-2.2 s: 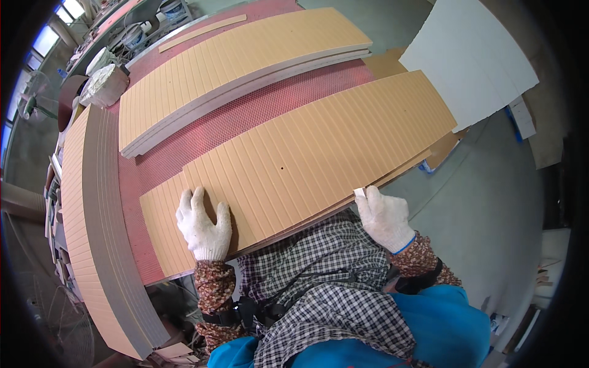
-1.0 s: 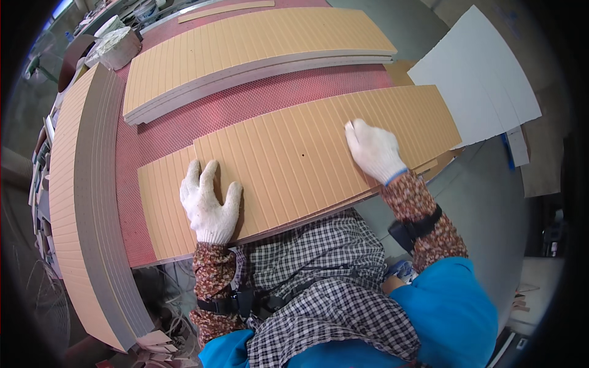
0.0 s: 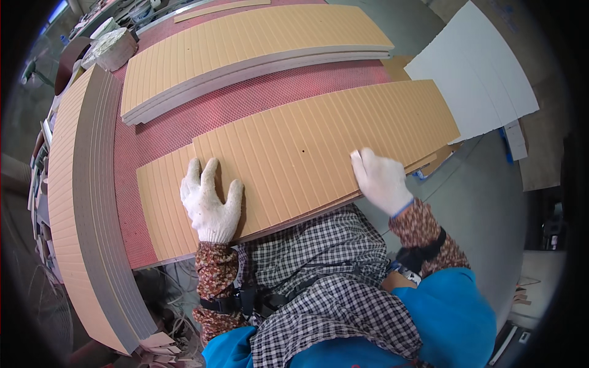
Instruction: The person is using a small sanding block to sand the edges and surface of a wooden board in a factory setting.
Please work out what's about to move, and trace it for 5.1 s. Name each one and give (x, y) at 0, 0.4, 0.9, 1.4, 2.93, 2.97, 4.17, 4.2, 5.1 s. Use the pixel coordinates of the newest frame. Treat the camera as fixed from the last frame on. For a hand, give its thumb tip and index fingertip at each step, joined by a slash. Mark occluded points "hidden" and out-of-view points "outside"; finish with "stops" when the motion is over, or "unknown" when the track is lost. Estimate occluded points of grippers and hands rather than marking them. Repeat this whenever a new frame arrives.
small white sanding block: (355, 154) (320, 80) (347, 135) (364, 189) (357, 175) (359, 181) (305, 78) (305, 78) (354, 193)
right hand: (355, 159)/(365, 166) (319, 82)/(327, 85) (348, 140)/(356, 146) (363, 195)/(371, 200) (354, 178)/(363, 183) (356, 184)/(365, 190) (302, 83)/(312, 87) (301, 82)/(311, 86) (351, 198)/(361, 205)

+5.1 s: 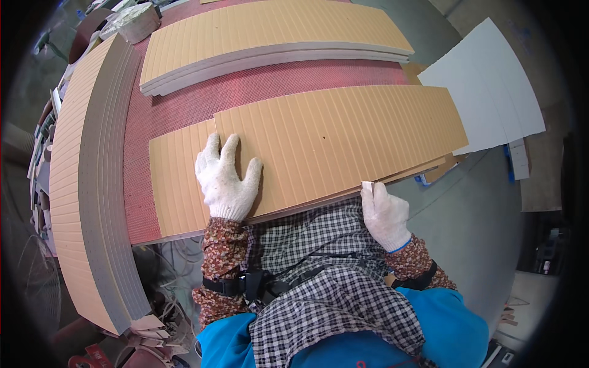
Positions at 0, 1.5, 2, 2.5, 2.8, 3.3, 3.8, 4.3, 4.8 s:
small white sanding block: (366, 185) (347, 144) (352, 192) (338, 138) (316, 76) (331, 116) (352, 187) (336, 167) (306, 73)
grooved tan wooden board: hidden (358, 132) (361, 133) (360, 130) (352, 135) (353, 135) (358, 134) (356, 133) (344, 136)
right hand: (363, 190)/(372, 198) (345, 150)/(356, 156) (349, 196)/(359, 203) (338, 145)/(346, 147) (314, 80)/(322, 86) (329, 121)/(339, 125) (350, 196)/(355, 194) (336, 171)/(345, 176) (303, 77)/(312, 80)

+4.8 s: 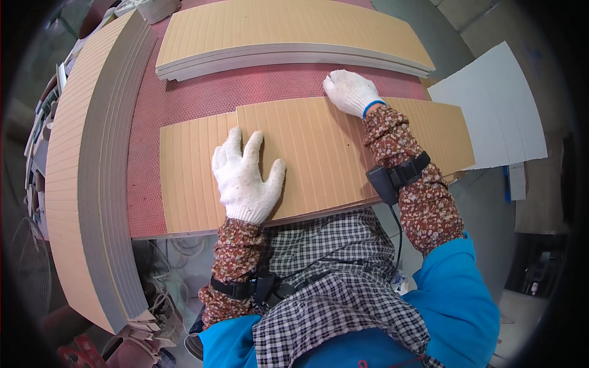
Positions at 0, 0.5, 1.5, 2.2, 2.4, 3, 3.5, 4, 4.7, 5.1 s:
small white sanding block: (329, 77) (349, 150) (341, 147) (327, 86) (340, 129) (346, 192) (364, 183) (385, 184) (369, 127) (346, 66)
grooved tan wooden board: (364, 145) (373, 144) (373, 143) (355, 148) (392, 149) (375, 144) (390, 135) (412, 132) (410, 121) (406, 126)
left hand: (275, 165)/(255, 136) (274, 163)/(254, 134) (275, 164)/(254, 135) (276, 163)/(255, 135) (278, 163)/(258, 135) (272, 162)/(253, 135) (291, 156)/(276, 131) (322, 158)/(310, 128) (325, 161)/(312, 128) (327, 163)/(312, 129)
right hand: (326, 81)/(332, 85) (347, 157)/(356, 166) (338, 155)/(348, 159) (323, 96)/(331, 97) (338, 137)/(348, 142) (344, 195)/(354, 205) (361, 193)/(367, 196) (385, 195)/(388, 188) (369, 131)/(376, 141) (344, 71)/(351, 76)

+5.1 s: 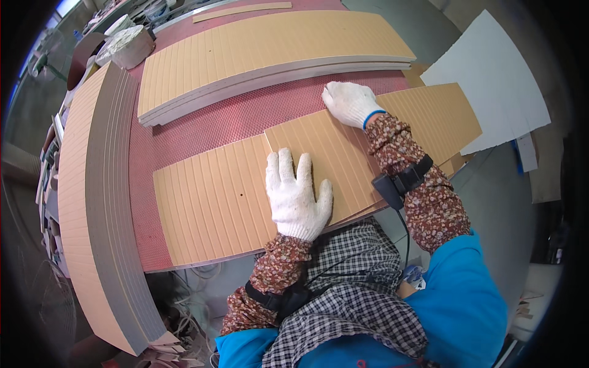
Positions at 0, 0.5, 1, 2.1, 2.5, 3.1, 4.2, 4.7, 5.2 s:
small white sanding block: (327, 88) (354, 138) (376, 198) (321, 90) (353, 147) (365, 205) (315, 96) (359, 185) (360, 204)
right hand: (325, 94)/(333, 97) (354, 143)/(364, 148) (372, 203)/(383, 210) (319, 93)/(328, 96) (351, 154)/(363, 158) (362, 210)/(373, 216) (315, 99)/(325, 103) (355, 192)/(368, 198) (358, 210)/(370, 215)

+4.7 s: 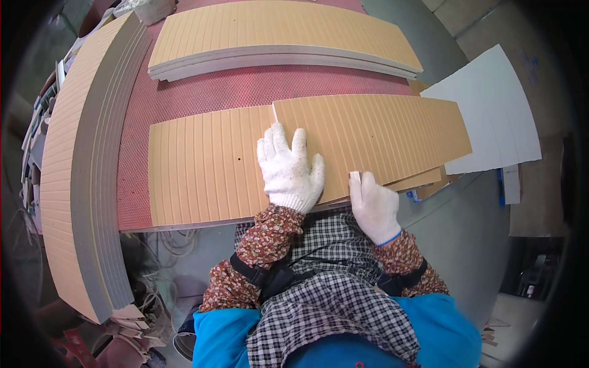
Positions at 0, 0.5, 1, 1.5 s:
small white sanding block: (354, 175) (353, 193) (340, 135) (320, 80)
right hand: (350, 181)/(361, 189) (350, 198)/(360, 206) (339, 138)/(348, 148) (318, 82)/(324, 87)

